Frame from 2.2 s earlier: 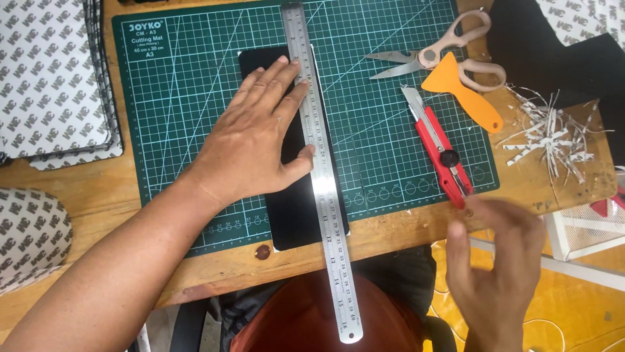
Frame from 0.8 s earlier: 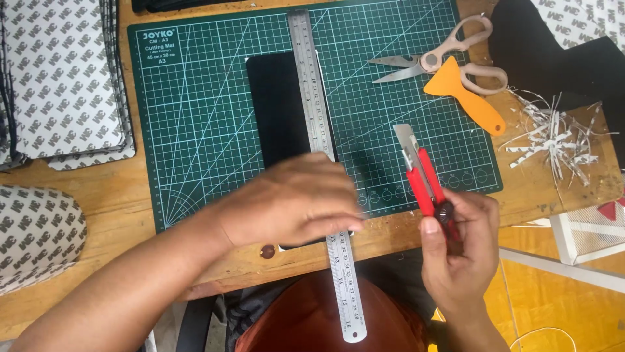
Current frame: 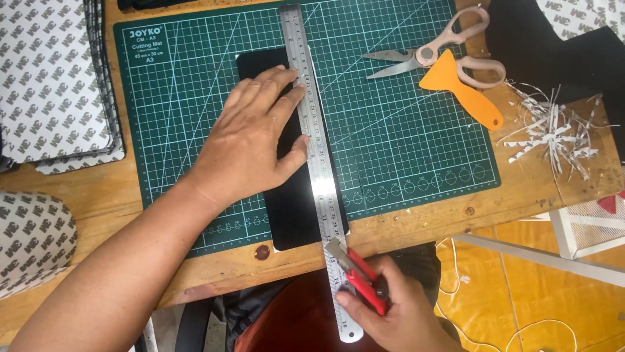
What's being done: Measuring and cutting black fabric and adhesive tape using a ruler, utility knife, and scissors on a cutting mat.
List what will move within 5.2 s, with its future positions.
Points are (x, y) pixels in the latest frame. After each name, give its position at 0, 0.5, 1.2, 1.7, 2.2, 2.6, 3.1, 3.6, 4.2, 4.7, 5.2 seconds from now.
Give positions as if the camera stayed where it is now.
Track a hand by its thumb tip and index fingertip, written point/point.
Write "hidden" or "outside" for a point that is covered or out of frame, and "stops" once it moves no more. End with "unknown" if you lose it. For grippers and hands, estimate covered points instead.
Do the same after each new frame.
red utility knife: (359, 276) (368, 279) (367, 281) (367, 281) (368, 281) (371, 281) (383, 271) (387, 141) (328, 75) (322, 73) (320, 73)
left hand: (307, 141)/(303, 87) (315, 144)/(302, 83) (318, 144)/(308, 83) (319, 146)/(306, 77) (324, 147)/(305, 78) (324, 150)/(306, 78) stops
right hand: (342, 300)/(352, 275) (345, 294)/(356, 284) (347, 294)/(360, 285) (348, 295)/(359, 285) (350, 294)/(357, 281) (351, 294)/(362, 284) (366, 298)/(376, 281) (383, 182)/(401, 123) (329, 109)/(338, 59) (323, 104)/(328, 53) (321, 109)/(325, 58)

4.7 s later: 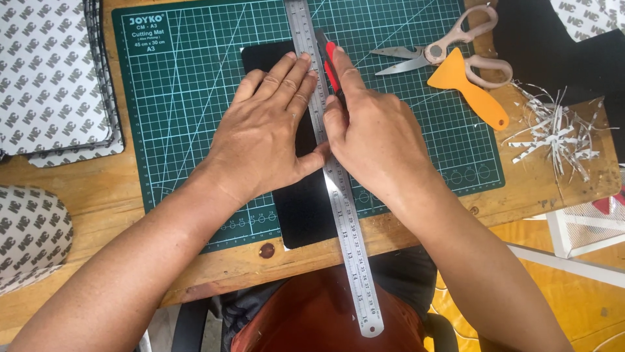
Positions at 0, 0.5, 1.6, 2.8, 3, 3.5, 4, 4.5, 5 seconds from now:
red utility knife: (331, 66) (329, 67) (349, 148) (416, 201) (402, 185) (384, 176) (398, 120) (408, 132) (408, 132)
thin white tape offcut: hidden hidden (330, 95) (373, 143) (361, 130) (339, 122) (338, 110) (338, 170) hidden
left hand: (332, 146)/(312, 72) (331, 148)/(313, 72) (338, 143)/(312, 70) (333, 140)/(316, 62) (340, 147)/(333, 64) (335, 131)/(334, 119) (321, 121)/(305, 130) (344, 175)/(321, 173) (321, 143)/(303, 81)
right hand: (331, 99)/(337, 46) (329, 103)/(334, 52) (350, 195)/(354, 138) (424, 243)/(428, 186) (417, 219)/(415, 167) (403, 204)/(395, 153) (407, 146)/(421, 122) (345, 169)/(343, 164) (526, 159)/(531, 144)

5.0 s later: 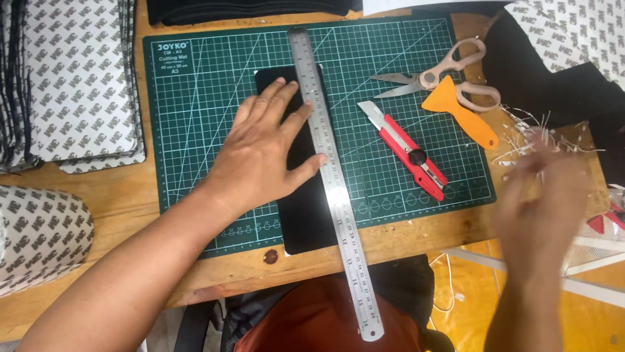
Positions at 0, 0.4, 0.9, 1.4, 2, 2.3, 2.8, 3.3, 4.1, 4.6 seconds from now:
steel ruler: (335, 183) (332, 181) (385, 152) stops
black fabric piece with adhesive backing: (303, 159) (302, 160) (296, 165) (294, 163) (297, 162) (301, 171) (294, 162) (289, 163) stops
pink-handled scissors: (430, 79) (430, 79) (430, 79) (430, 79) (430, 79) (430, 79) (430, 79) (431, 78) (433, 66) (516, 30)
left hand: (326, 159)/(311, 103) (319, 166)/(299, 90) (305, 160)/(303, 111) (247, 75)/(245, 52) (293, 111)/(256, 59) (287, 103)/(262, 79) (266, 77)/(267, 55) (266, 80)/(264, 49) (267, 77)/(271, 54) (267, 76)/(274, 53)
right hand: (516, 178)/(519, 164) (348, 286)/(348, 233) (405, 237)/(410, 203) (346, 265)/(349, 227) (330, 258)/(338, 216) (335, 251)/(339, 199) (448, 94)/(462, 65) (470, 86)/(457, 63) (477, 82)/(459, 61) (487, 57)/(503, 11)

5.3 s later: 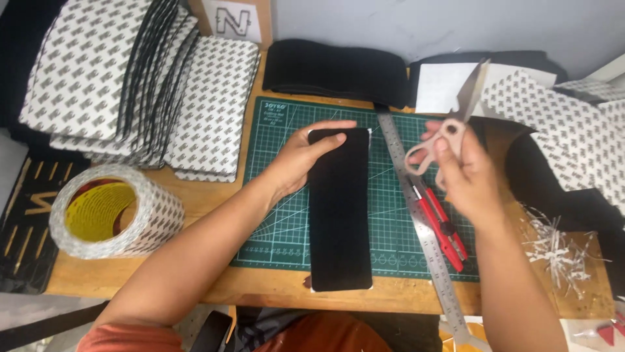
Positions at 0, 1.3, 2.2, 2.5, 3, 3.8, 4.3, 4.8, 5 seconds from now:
black fabric piece with adhesive backing: (340, 209) (333, 213) (336, 215) (335, 215) (334, 216) (323, 215) (321, 215) (334, 222) (335, 206)
pink-handled scissors: (452, 131) (382, 159) (377, 160) (376, 159) (376, 158) (377, 162) (395, 145) (383, 158) (396, 142)
left hand: (345, 137)/(351, 122) (345, 138)/(346, 124) (349, 142)/(351, 128) (349, 142)/(350, 129) (349, 144)/(351, 130) (346, 145)/(349, 133) (336, 157)/(343, 137) (347, 164)/(350, 147) (341, 156)/(343, 146)
right hand: (439, 143)/(429, 124) (380, 200)/(371, 166) (374, 201)/(369, 168) (373, 199)/(368, 168) (374, 195)/(369, 167) (378, 201)/(372, 173) (394, 180)/(384, 162) (384, 192)/(377, 166) (391, 182)/(387, 160)

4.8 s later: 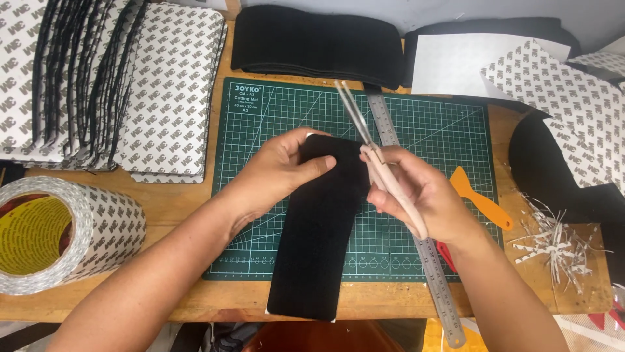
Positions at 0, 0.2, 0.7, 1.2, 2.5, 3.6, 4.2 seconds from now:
black fabric piece with adhesive backing: (318, 227) (320, 207) (293, 205) (264, 196) (263, 200) stops
pink-handled scissors: (373, 156) (389, 137) (389, 153) (374, 174) (368, 175) (369, 177) (373, 180)
left hand: (332, 161)/(336, 140) (325, 151)/(328, 137) (318, 150)/(326, 146) (332, 158)/(332, 160) (333, 162)/(333, 163) (332, 165)/(333, 165) (336, 170)/(329, 173)
right hand: (375, 194)/(366, 162) (383, 182)/(378, 154) (394, 193)/(378, 166) (385, 214)/(367, 181) (379, 215)/(363, 181) (381, 217)/(367, 184) (390, 219)/(371, 187)

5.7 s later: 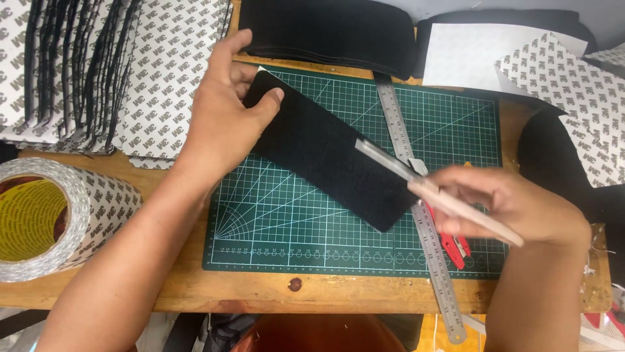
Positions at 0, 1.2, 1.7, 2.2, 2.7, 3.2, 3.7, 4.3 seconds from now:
black fabric piece with adhesive backing: (330, 153) (330, 202) (331, 215) (331, 215) (330, 215) (330, 215) (330, 215) (322, 221)
pink-handled scissors: (422, 187) (379, 160) (392, 149) (387, 151) (386, 150) (386, 148) (387, 149) (397, 161)
left hand: (278, 93)/(250, 34) (327, 127)/(333, 117) (342, 137)/(350, 133) (342, 139)/(349, 135) (341, 139)/(351, 135) (341, 138)/(349, 136) (342, 140)/(348, 140) (342, 147)/(353, 145)
right hand: (440, 232)/(417, 198) (389, 200)/(374, 163) (395, 193)/(381, 157) (389, 193)/(378, 158) (387, 192)/(377, 155) (386, 190)/(377, 154) (388, 190)/(380, 154) (401, 204)/(389, 164)

